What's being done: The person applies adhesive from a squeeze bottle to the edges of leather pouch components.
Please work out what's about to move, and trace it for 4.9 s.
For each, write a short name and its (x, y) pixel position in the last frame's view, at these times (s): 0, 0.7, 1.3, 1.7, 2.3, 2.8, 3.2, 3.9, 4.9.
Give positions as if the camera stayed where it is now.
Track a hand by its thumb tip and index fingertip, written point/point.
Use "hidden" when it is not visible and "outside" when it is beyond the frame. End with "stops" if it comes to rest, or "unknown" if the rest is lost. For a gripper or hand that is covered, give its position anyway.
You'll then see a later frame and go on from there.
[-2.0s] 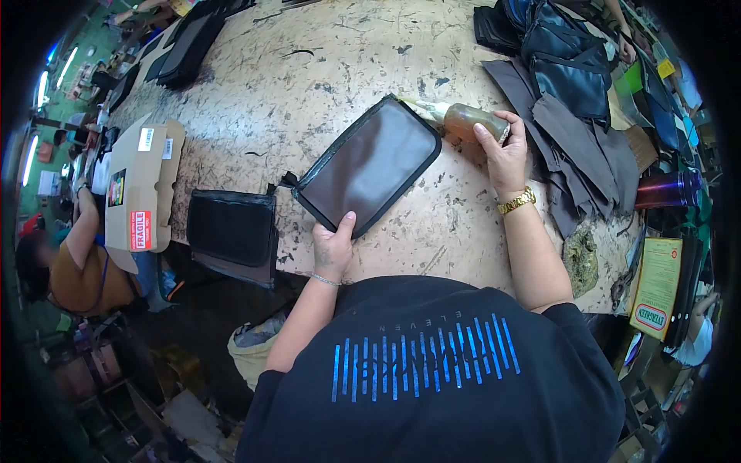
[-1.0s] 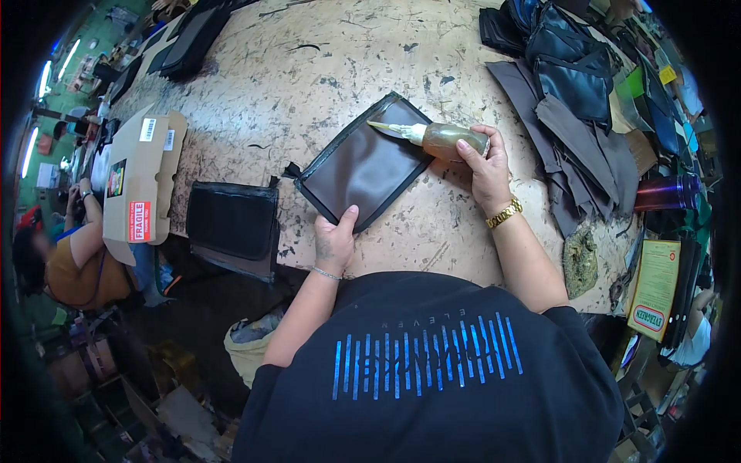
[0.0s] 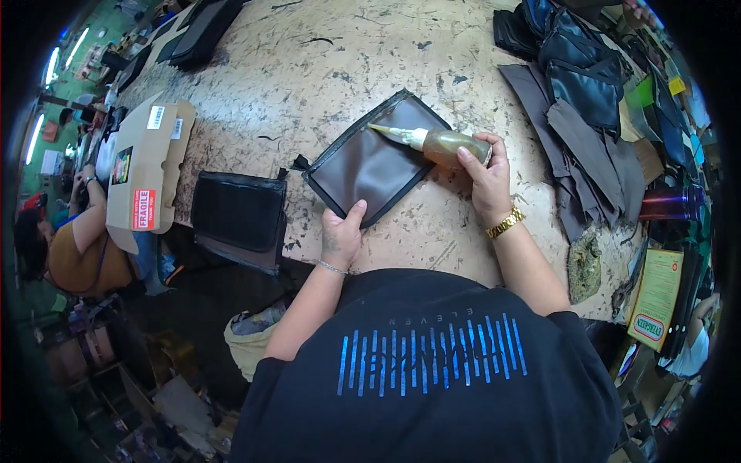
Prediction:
squeeze bottle of amber glue: (449, 147) (417, 178) (388, 214) (420, 216) (565, 328) (575, 296) (571, 291) (557, 313) hidden
brown and black leather pouch panel: (377, 160) (377, 154) (375, 154) (386, 147) (427, 136) (376, 213) (306, 204) (292, 185) (253, 149)
left hand: (363, 201)/(360, 187) (362, 199)/(363, 189) (362, 202)/(365, 196) (365, 206)/(367, 201) (375, 188)/(377, 180) (336, 246)/(342, 216) (282, 243)/(278, 216) (282, 236)/(272, 208) (237, 323)/(229, 311)
right hand: (463, 149)/(475, 136) (434, 181)/(445, 162) (409, 223)/(427, 191) (440, 226)/(448, 197) (561, 346)/(568, 350) (564, 298)/(582, 311) (550, 283)/(582, 300) (547, 309)/(567, 296) (266, 132)/(257, 128)

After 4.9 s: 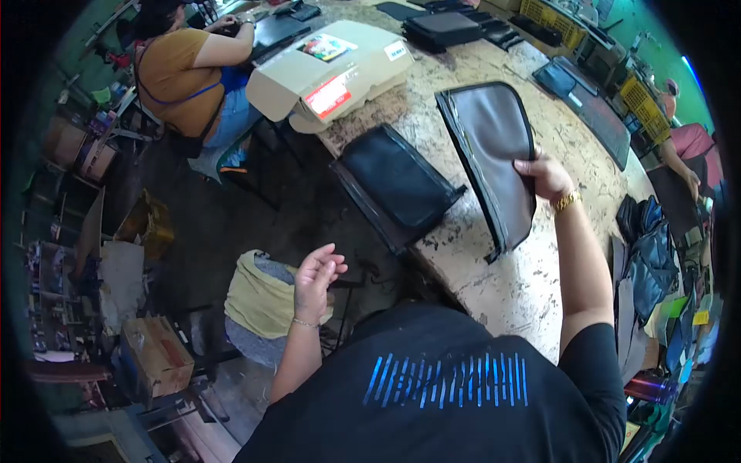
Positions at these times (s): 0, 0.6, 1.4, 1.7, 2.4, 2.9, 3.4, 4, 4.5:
brown and black leather pouch panel: (492, 162) (505, 184) (353, 54) (351, 67) (348, 62) (247, 37) (245, 51) (374, 18) (388, 41)
left hand: (333, 263)/(334, 247) (474, 162)/(467, 138) (324, 55)/(336, 46) (324, 58)/(330, 51) (318, 59)/(317, 59) (245, 65)/(276, 51) (244, 82)/(266, 67) (360, 33)/(354, 26) (362, 41)/(353, 37)
right hand: (517, 164)/(506, 153) (489, 162)/(480, 149) (622, 143)/(634, 116) (599, 178)/(612, 154) unknown

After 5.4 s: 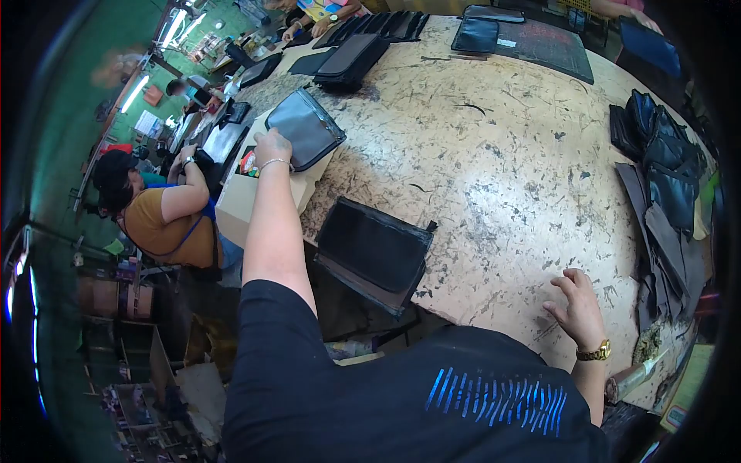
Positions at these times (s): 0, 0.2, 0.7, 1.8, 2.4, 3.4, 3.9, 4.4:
brown and black leather pouch panel: (671, 197) (671, 197) (671, 197) (671, 197) (662, 189) (663, 168) (576, 241) (522, 263)
left hand: (278, 137)/(274, 133) (276, 135)/(272, 132) (436, 233)/(435, 216) (554, 351)/(574, 328) (541, 335)/(549, 313) (540, 333)/(546, 315) (621, 298)/(638, 258) (576, 256)/(587, 230)
right hand: (552, 306)/(559, 283) (551, 307)/(558, 283) (548, 314)/(557, 292) (678, 299)/(680, 295) (683, 208)/(692, 211) (697, 167)/(699, 159) (677, 298)/(691, 289) (618, 401)/(641, 405)

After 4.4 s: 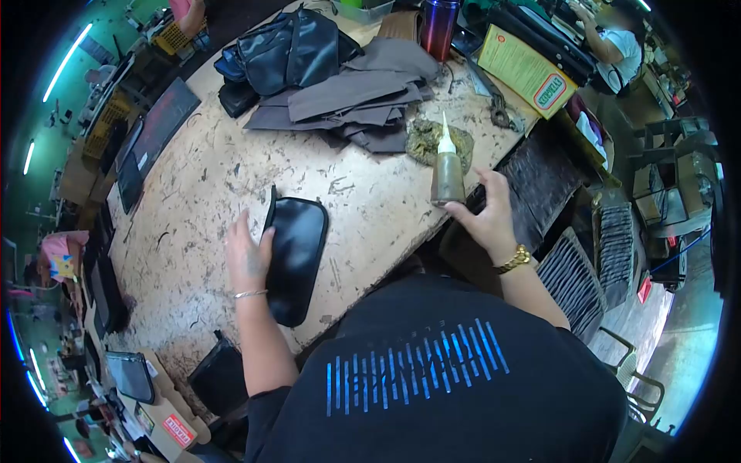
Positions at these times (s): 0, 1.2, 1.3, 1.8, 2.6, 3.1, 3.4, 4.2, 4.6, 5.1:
squeeze bottle of amber glue: (447, 175) (507, 197) (503, 203) (503, 198) (545, 177) (464, 147) (369, 115) (295, 160) (299, 186) (302, 174)
brown and black leather pouch panel: (294, 259) (280, 261) (280, 261) (280, 261) (280, 261) (303, 250) (228, 193) (249, 194) (252, 191) (245, 192)
left hand: (267, 229)/(246, 212) (448, 169)/(423, 131) (448, 169)/(424, 132) (450, 167)/(424, 133) (332, 209)/(302, 186) (280, 241)/(273, 236) (213, 233)/(198, 221) (234, 248)/(210, 222) (232, 246)/(208, 222) (236, 245)/(214, 225)
right hand: (448, 208)/(478, 169) (530, 203)/(519, 190) (523, 204)/(513, 197) (512, 218)/(516, 196) (567, 186)/(559, 159) (491, 134)/(476, 118) (411, 107)/(387, 71) (319, 179)/(306, 105) (331, 210)/(308, 133) (333, 200)/(318, 120)

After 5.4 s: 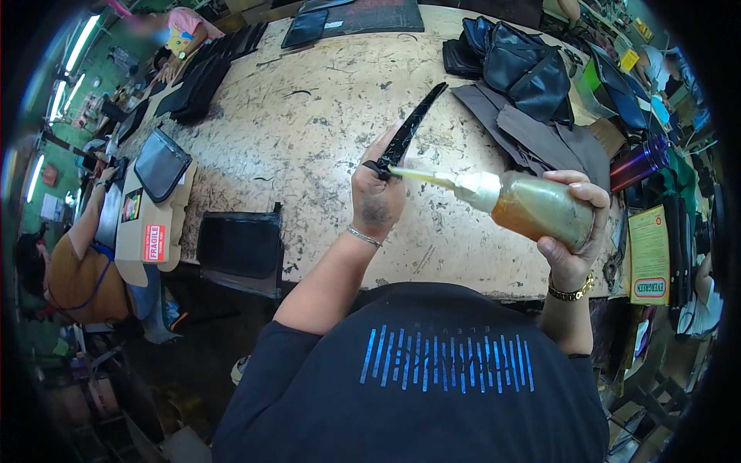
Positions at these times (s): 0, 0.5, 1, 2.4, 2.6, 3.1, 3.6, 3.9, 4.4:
squeeze bottle of amber glue: (533, 207) (557, 243) (548, 258) (531, 256) (518, 264) (533, 257) (572, 216) (625, 226) (599, 195)
brown and black leather pouch panel: (409, 130) (334, 125) (332, 116) (321, 105) (325, 105) (329, 106) (343, 93) (349, 188) (351, 192)
left hand: (400, 150)/(401, 148) (359, 155)/(352, 132) (367, 157)/(340, 123) (370, 136)/(337, 101) (371, 137)/(341, 103) (376, 136)/(347, 102) (346, 114)/(349, 77) (358, 170)/(377, 149) (378, 180)/(391, 174)
right hand: (539, 245)/(576, 186) (583, 268)/(591, 208) (566, 288)/(592, 228) (534, 295)/(575, 239) (526, 300)/(569, 243) (535, 298)/(577, 244) (586, 239)/(607, 216) (646, 251)/(656, 207) (615, 224)/(632, 157)

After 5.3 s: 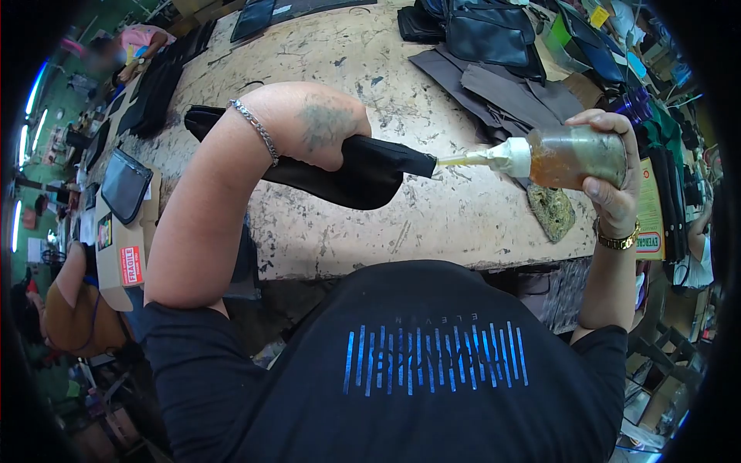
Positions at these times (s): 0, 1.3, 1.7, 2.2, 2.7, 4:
squeeze bottle of amber glue: (567, 159) (583, 164) (579, 169) (501, 141) (473, 128) (504, 127)
brown and black leather pouch panel: (315, 176) (322, 176) (341, 161) (426, 176) (429, 185) (350, 181)
left hand: (327, 157)/(338, 148) (332, 154)/(342, 145) (342, 149)/(352, 132) (428, 137)/(431, 126) (419, 147)/(422, 137) (319, 218)/(319, 195)
right hand: (588, 183)/(596, 116) (603, 197)/(613, 130) (607, 191)/(598, 134) (528, 154)/(522, 137) (499, 131)/(494, 120) (524, 128)/(531, 109)

